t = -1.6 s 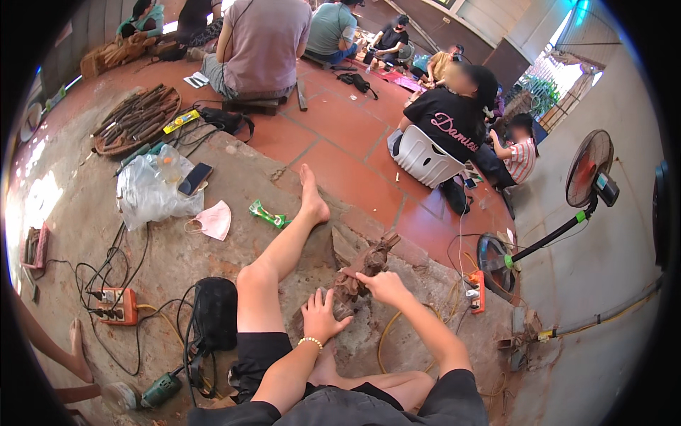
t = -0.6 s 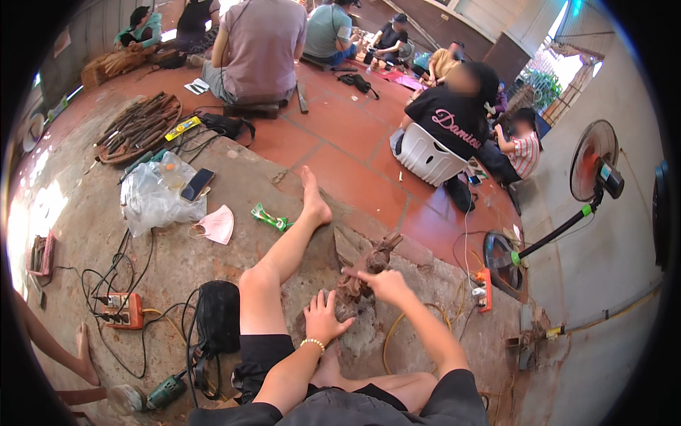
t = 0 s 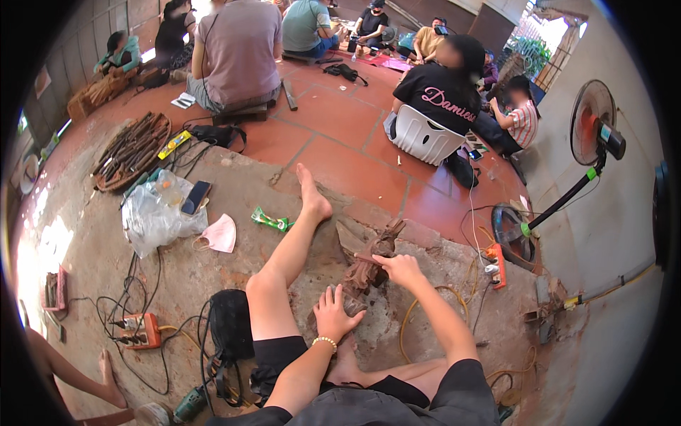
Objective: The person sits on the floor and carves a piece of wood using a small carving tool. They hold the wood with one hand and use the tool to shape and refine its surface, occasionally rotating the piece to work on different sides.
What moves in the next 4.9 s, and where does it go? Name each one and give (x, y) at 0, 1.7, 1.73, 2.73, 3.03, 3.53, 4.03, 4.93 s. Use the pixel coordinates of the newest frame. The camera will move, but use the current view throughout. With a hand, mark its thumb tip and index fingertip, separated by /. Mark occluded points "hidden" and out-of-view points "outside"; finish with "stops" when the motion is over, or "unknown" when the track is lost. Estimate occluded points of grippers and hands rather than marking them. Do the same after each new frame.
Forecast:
reddish-brown sanding stick: (369, 260) (362, 255) (359, 254) (439, 337) (475, 378) (530, 363) (377, 274) (376, 275)
left hand: (363, 314)/(338, 286) (358, 313)/(334, 285) (356, 312)/(332, 285) (358, 306)/(329, 274) (356, 305)/(330, 277) (356, 310)/(329, 279) (360, 310)/(337, 282) (362, 311)/(339, 287)
right hand: (390, 269)/(376, 255) (375, 261)/(365, 253) (371, 266)/(364, 255) (431, 355)/(441, 339) (457, 396)/(471, 376) (502, 389)/(517, 362) (394, 287)/(389, 275) (393, 279)/(386, 269)

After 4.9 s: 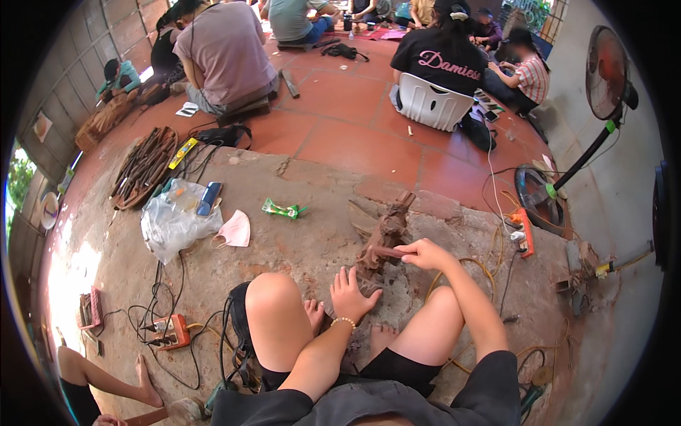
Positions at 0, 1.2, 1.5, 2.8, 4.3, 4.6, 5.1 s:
reddish-brown sanding stick: (390, 252) (403, 239) (395, 239) (385, 243) (397, 237) stops
left hand: (379, 291)/(353, 269) (378, 288)/(355, 268) (378, 288)/(353, 267) (377, 288)/(353, 269) (361, 318)/(335, 272) stops

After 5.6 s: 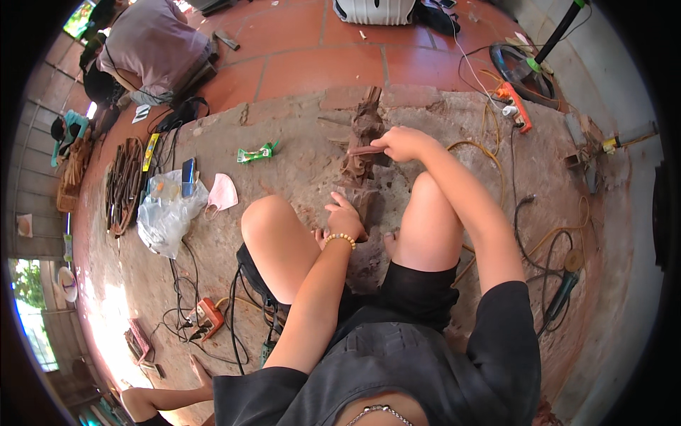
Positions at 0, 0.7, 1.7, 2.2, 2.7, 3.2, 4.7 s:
reddish-brown sanding stick: (367, 150) (379, 157) (372, 151) (369, 146) (369, 152) (359, 159) (362, 140)
left hand: (368, 240)/(327, 193) (365, 234)/(333, 193) (368, 234)/(329, 193) (368, 229)/(332, 193) (367, 226)/(337, 193) (367, 229)/(334, 194) (371, 230)/(330, 195)
right hand: (394, 150)/(381, 146) (401, 160)/(386, 151) (390, 156)/(375, 146) (393, 154)/(379, 145) (389, 160)/(373, 150) (381, 160)/(365, 154) (383, 149)/(367, 141)

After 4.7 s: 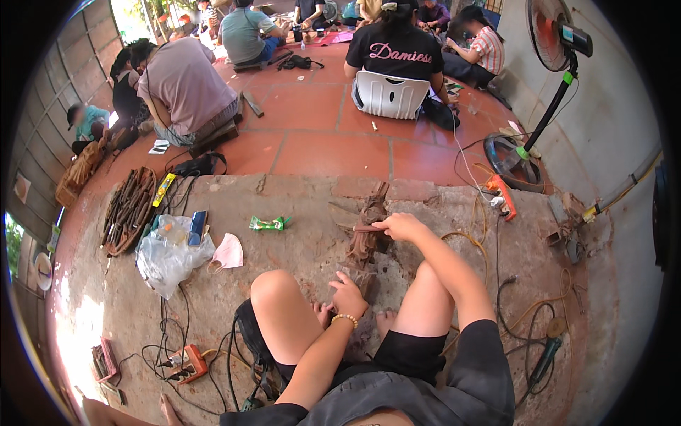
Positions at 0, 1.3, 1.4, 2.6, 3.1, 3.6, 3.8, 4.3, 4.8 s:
reddish-brown sanding stick: (368, 228) (365, 241) (367, 231) (362, 221) (363, 242) (368, 232) (362, 245) (364, 237) (365, 231)
left hand: (366, 308)/(334, 273) (366, 307)/(335, 272) (365, 306)/(335, 272) (365, 310)/(333, 273) (365, 312)/(337, 272) (364, 308)/(334, 272) (364, 306)/(335, 272) (367, 307)/(336, 274) (371, 284)/(336, 275)
right hand: (386, 237)/(372, 229) (383, 240)/(368, 236) (386, 236)/(370, 230) (382, 233)/(369, 228) (379, 246)/(365, 240) (385, 239)/(371, 231) (379, 246)/(364, 239) (384, 237)/(370, 235) (379, 239)/(359, 233)

